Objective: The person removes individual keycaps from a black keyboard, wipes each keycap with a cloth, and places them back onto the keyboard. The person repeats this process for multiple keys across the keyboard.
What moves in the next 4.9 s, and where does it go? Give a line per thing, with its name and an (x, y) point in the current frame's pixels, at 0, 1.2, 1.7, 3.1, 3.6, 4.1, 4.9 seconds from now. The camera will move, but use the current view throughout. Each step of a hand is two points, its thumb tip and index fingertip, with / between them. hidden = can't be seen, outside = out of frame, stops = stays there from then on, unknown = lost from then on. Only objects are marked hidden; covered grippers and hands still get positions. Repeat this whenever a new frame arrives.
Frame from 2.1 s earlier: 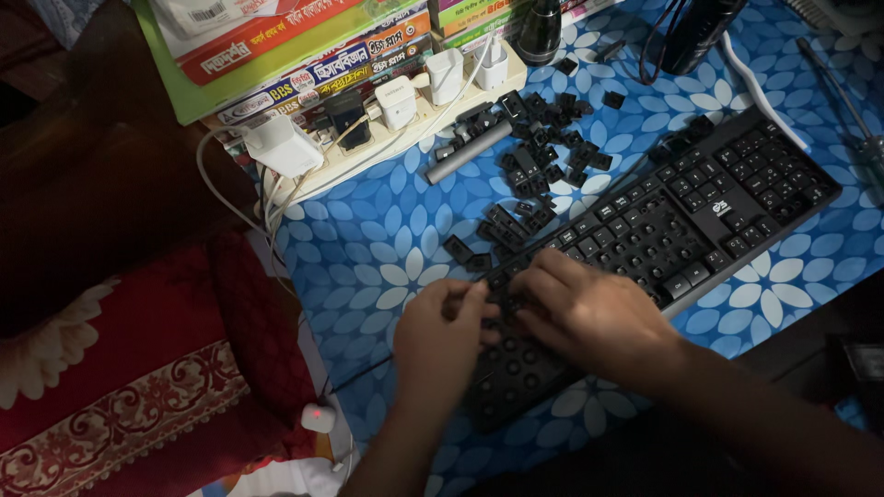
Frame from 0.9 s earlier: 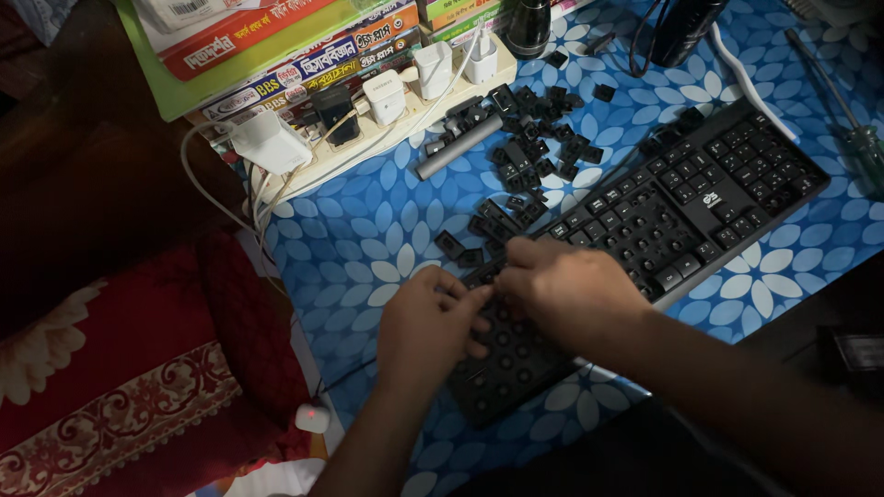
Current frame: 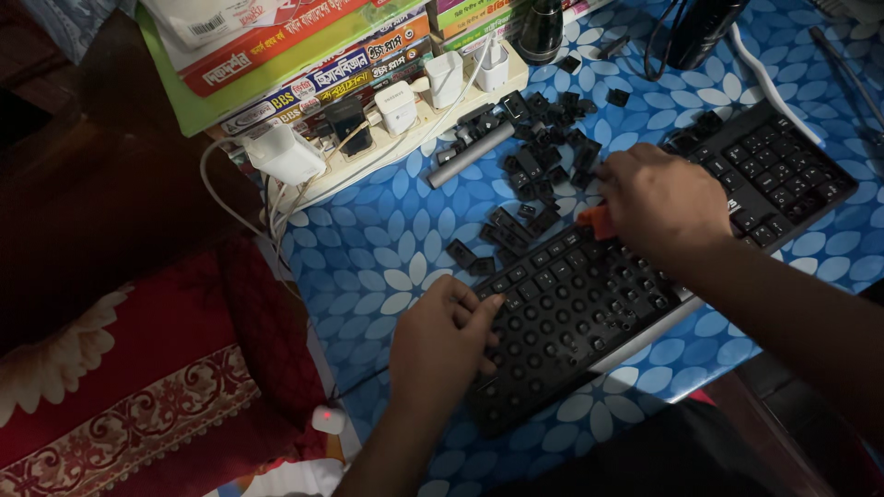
orange and pink cloth: (597, 222) (595, 355) (547, 300) (599, 307) (589, 294) (594, 283) (602, 291)
left hand: (499, 301)/(478, 320) (545, 269)/(551, 270) (541, 274)/(561, 271) (557, 288)/(556, 292) (547, 268)/(550, 256) (551, 260)/(559, 256) (572, 258)/(567, 232)
right hand: (608, 187)/(611, 173) (576, 307)/(576, 278) (575, 313)/(564, 282) (602, 274)/(591, 264) (601, 267)/(588, 261) (607, 258)/(584, 245) (606, 256)/(594, 251)

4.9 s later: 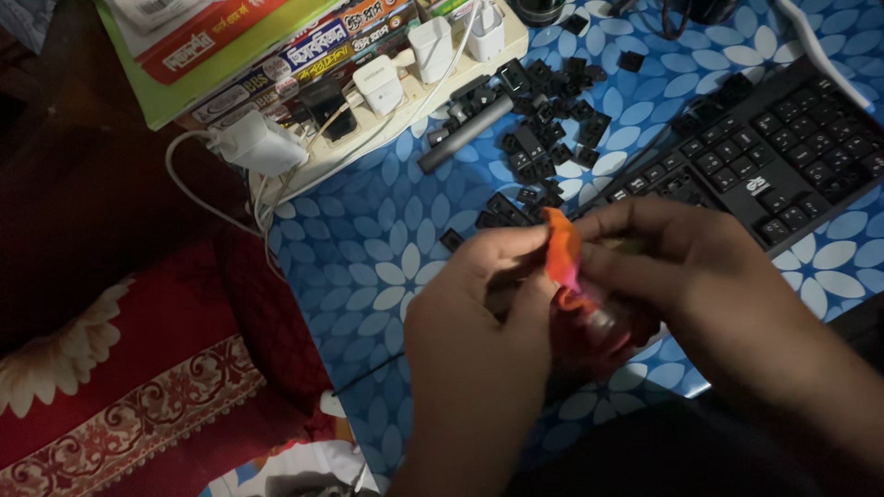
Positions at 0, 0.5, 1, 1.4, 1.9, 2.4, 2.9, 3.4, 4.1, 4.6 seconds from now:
orange and pink cloth: (587, 297) (581, 319) (547, 308) (601, 366) (547, 334) (497, 305) hidden hidden (682, 196) (669, 202)
black keycap: hidden hidden hidden (459, 305) (467, 310) (474, 311) (475, 305) (511, 288) stops
left hand: (548, 266)/(545, 235) (534, 281)/(536, 246) (516, 313)/(513, 289) (462, 308)/(453, 300) (466, 310)/(467, 308) (437, 299)/(436, 299) (473, 315)/(438, 303) (470, 304)/(436, 293) (518, 304)/(507, 305) (538, 302)/(523, 303)
right hand: (596, 254)/(587, 245) (586, 267)/(575, 260) (552, 319)/(542, 280) (555, 290)/(556, 287) (479, 324)/(479, 303) (494, 324)/(492, 296) (488, 321)/(495, 308) (507, 288)/(506, 278) (661, 144)/(674, 126) (631, 149)/(662, 120)

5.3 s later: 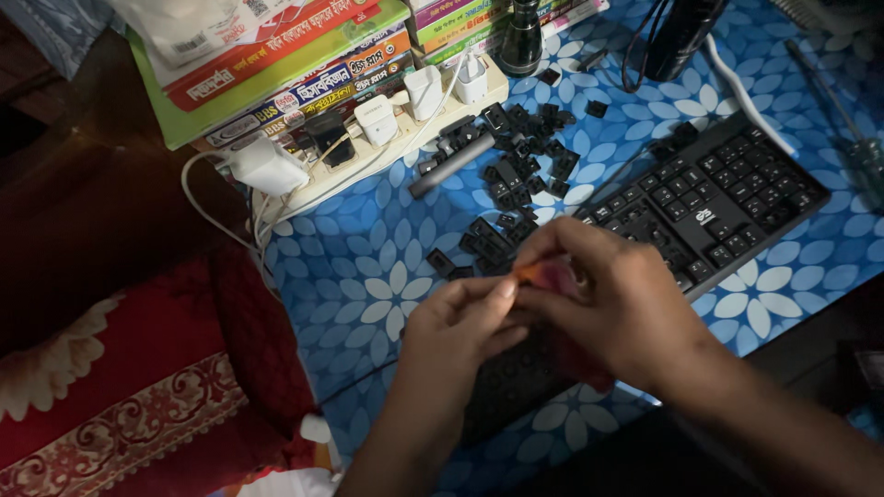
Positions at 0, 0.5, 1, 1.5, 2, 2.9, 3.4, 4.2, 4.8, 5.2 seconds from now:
orange and pink cloth: (559, 297) (573, 326) (515, 289) (553, 273) (518, 321) (553, 296) (552, 273) (541, 262) (573, 259) (501, 282)
black keycap: hidden hidden hidden hidden hidden hidden hidden hidden (545, 305) (490, 308)
left hand: (502, 288)/(515, 289) (496, 298)/(520, 294) (487, 283)/(500, 273) (523, 285)/(535, 288) (481, 280)/(488, 273) (523, 290)/(540, 281) (521, 282)/(532, 272) (519, 278)/(519, 268) (553, 324)/(523, 275) (467, 290)/(490, 278)
right hand: (523, 299)/(526, 258) (525, 308)/(520, 276) (521, 303)/(489, 280) (559, 272)/(544, 250) (529, 329)/(514, 301) (551, 294)/(528, 274) (557, 261)/(539, 252) (539, 282)/(525, 255) (554, 284)/(557, 267) (507, 303)/(485, 271)

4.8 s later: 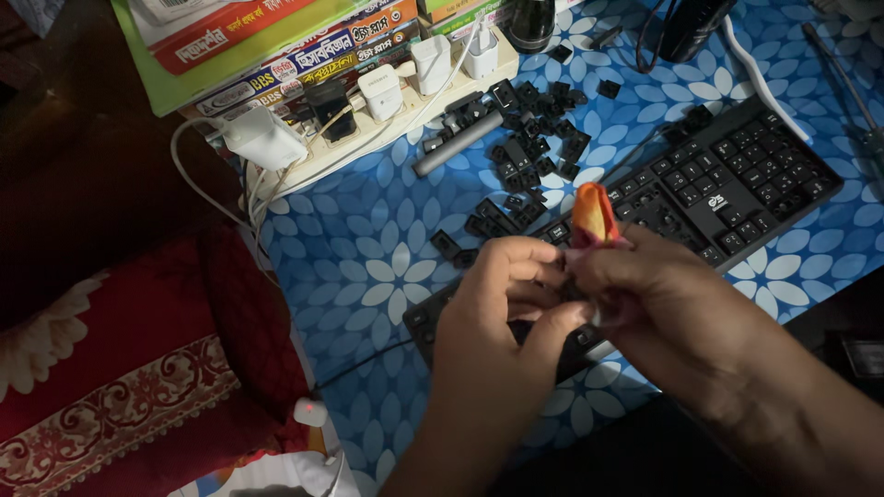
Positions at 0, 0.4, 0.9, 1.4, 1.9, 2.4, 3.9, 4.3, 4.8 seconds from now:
orange and pink cloth: (597, 242) (531, 259) (528, 267) (460, 307) (468, 307) (466, 326) (683, 111) (651, 105) (628, 109)
black keycap: (569, 287) (508, 291) (452, 294) (444, 302) hidden hidden hidden hidden hidden
left hand: (582, 305)/(550, 254) (492, 268)/(511, 258) (455, 305)/(450, 297) (451, 311)/(437, 298) (414, 289)/(418, 292) (414, 297)/(419, 299) (505, 279)/(491, 275) (512, 301)/(498, 290) (508, 304)/(501, 304)
right hand: (576, 267)/(579, 250) (536, 282)/(513, 247) (537, 267)/(525, 267) (463, 323)/(464, 293) (481, 327)/(477, 295) (480, 327)/(464, 308) (679, 138)/(693, 112) (663, 136)/(669, 101) (618, 138)/(644, 109)

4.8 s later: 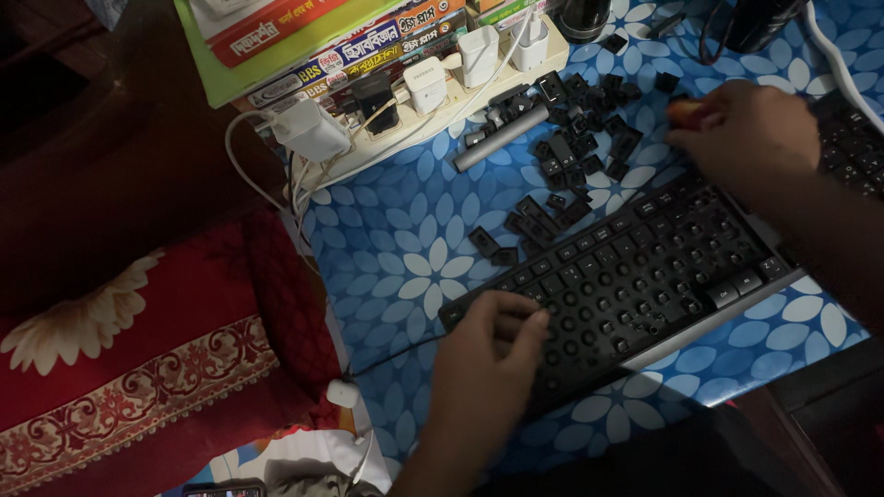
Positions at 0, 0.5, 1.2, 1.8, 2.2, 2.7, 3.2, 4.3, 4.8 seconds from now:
orange and pink cloth: (692, 113) (607, 190) (555, 253) (556, 286) (603, 312) (591, 269) (616, 267) (518, 261) (536, 253)
black keycap: hidden (565, 241) hidden hidden (569, 291) (573, 265) (577, 235) hidden (549, 285)
left hand: (542, 319)/(535, 316) (537, 246)/(549, 250) (538, 277)/(550, 291) (568, 286)/(570, 306) (571, 313)/(553, 289) (546, 273)/(568, 272) (576, 258)/(565, 231) (521, 288)/(544, 269) (522, 279)/(544, 267)
right hand: (677, 144)/(711, 113) (587, 220)/(605, 182) (579, 261)/(544, 232) (573, 300)/(563, 288) (596, 286)/(573, 289) (589, 278)/(581, 255) (618, 219)/(594, 238) (555, 285)/(543, 275) (572, 275)/(563, 269)

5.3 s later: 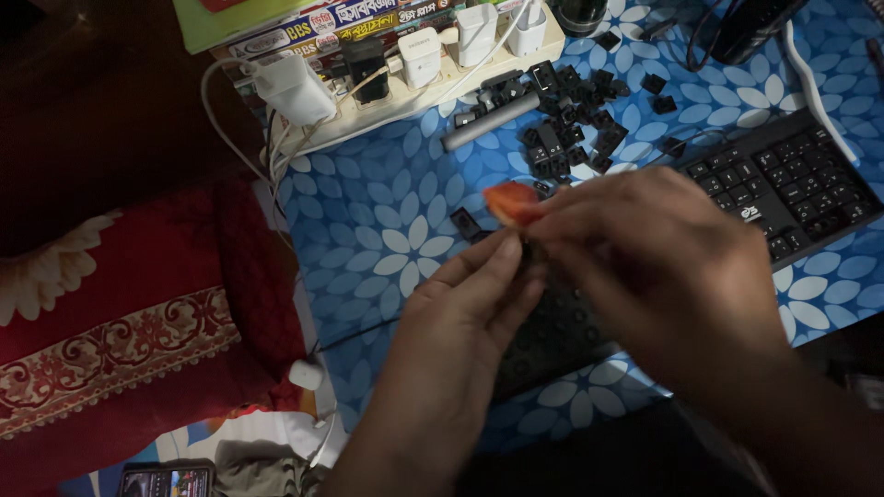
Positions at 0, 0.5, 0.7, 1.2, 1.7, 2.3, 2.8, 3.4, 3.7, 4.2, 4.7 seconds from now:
orange and pink cloth: (515, 206) (525, 292) (492, 320) (453, 336) (470, 333) (471, 339) (493, 329) (670, 163) (666, 158) (662, 163) (604, 304)
black keycap: (526, 251) (444, 278) (413, 287) (440, 301) (443, 301) (438, 308) (435, 305) hidden hidden hidden hidden
left hand: (501, 249)/(529, 241) (417, 269)/(439, 274) (394, 276)/(414, 291) (422, 292)/(435, 299) (427, 314)/(409, 310) (450, 325)/(418, 310) (447, 311)/(415, 309) (516, 277)/(497, 284) (538, 271)/(516, 281) (550, 270)/(535, 285) (550, 240)/(564, 238)
right hand: (549, 242)/(549, 233) (537, 245)/(527, 239) (473, 298)/(474, 274) (451, 316)/(447, 294) (466, 321)/(456, 291) (464, 319)/(462, 299) (485, 306)/(469, 274) (683, 134)/(693, 122) (665, 134)/(690, 118) (655, 125)/(663, 113) (588, 235)/(572, 230)

